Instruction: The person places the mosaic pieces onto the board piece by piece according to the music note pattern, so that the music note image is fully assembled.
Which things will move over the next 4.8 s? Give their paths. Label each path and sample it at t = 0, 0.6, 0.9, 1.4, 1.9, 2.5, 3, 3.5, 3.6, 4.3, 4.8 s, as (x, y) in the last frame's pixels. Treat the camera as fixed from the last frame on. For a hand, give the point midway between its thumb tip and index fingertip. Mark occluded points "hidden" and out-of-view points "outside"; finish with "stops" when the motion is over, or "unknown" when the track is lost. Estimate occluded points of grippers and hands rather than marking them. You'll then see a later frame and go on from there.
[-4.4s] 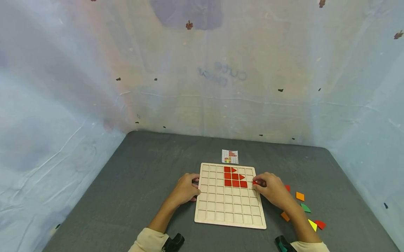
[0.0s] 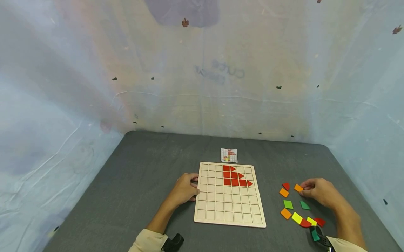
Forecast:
orange square tile: (299, 188) (293, 184) (284, 182) (270, 180) (259, 182) (246, 185) (238, 187) (232, 187) (231, 188) (229, 188) (228, 189)
right hand: (299, 191) (293, 188) (284, 186) (270, 184) (258, 185) (246, 188) (237, 190) (232, 190) (231, 191) (228, 190) (225, 191)

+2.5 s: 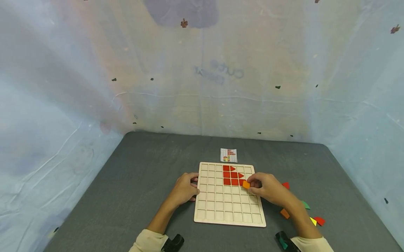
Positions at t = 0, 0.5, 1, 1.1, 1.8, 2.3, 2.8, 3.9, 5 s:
orange square tile: (246, 185) (238, 187) (232, 187) (231, 188) (228, 188) stops
right hand: (246, 188) (237, 190) (231, 190) (231, 190) (228, 190) (225, 191) (233, 188) (267, 197) (287, 208)

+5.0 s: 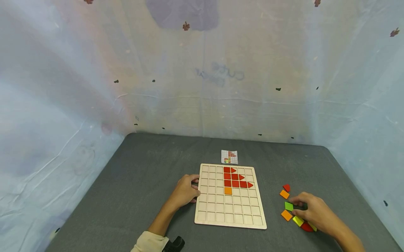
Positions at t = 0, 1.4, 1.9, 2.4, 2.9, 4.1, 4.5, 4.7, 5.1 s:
light green square tile: (288, 206) (264, 198) (251, 196) (240, 196) (232, 198) stops
right hand: (287, 209) (263, 202) (250, 199) (238, 199) (232, 200) (227, 201) (232, 198) (239, 195) (251, 193)

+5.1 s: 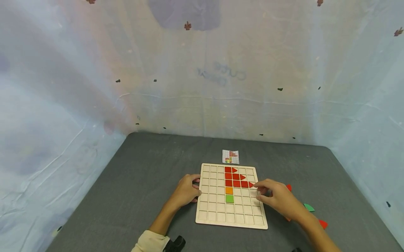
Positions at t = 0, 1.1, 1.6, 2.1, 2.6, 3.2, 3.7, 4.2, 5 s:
orange square tile: (286, 194) (286, 194) (284, 195) (283, 198) (283, 198) (271, 196) (258, 198) (249, 200) (238, 203)
right hand: (253, 193) (277, 194) (282, 198) (282, 202) (281, 202) (269, 200) (256, 201) (248, 202) (236, 205)

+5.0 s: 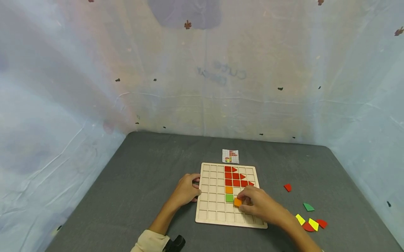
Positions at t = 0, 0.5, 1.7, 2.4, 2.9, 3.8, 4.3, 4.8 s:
orange square tile: (238, 202) (232, 204) (230, 207) stops
right hand: (236, 205) (230, 207) (227, 210) (242, 203) (266, 201) (308, 213) (317, 224) (316, 225)

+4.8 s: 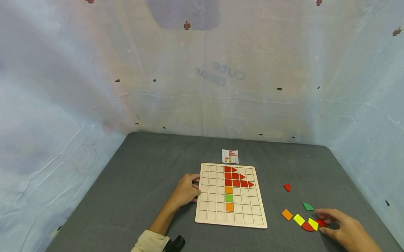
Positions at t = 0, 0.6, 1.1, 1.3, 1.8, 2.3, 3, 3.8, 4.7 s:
red quarter-circle tile: (321, 223) (323, 230) (323, 236) (323, 237) (322, 239) (318, 239) (305, 228) (265, 211) (238, 213)
right hand: (316, 224) (318, 233) (320, 241) (319, 241) (320, 243) (315, 241) (305, 230) (262, 212) (235, 215)

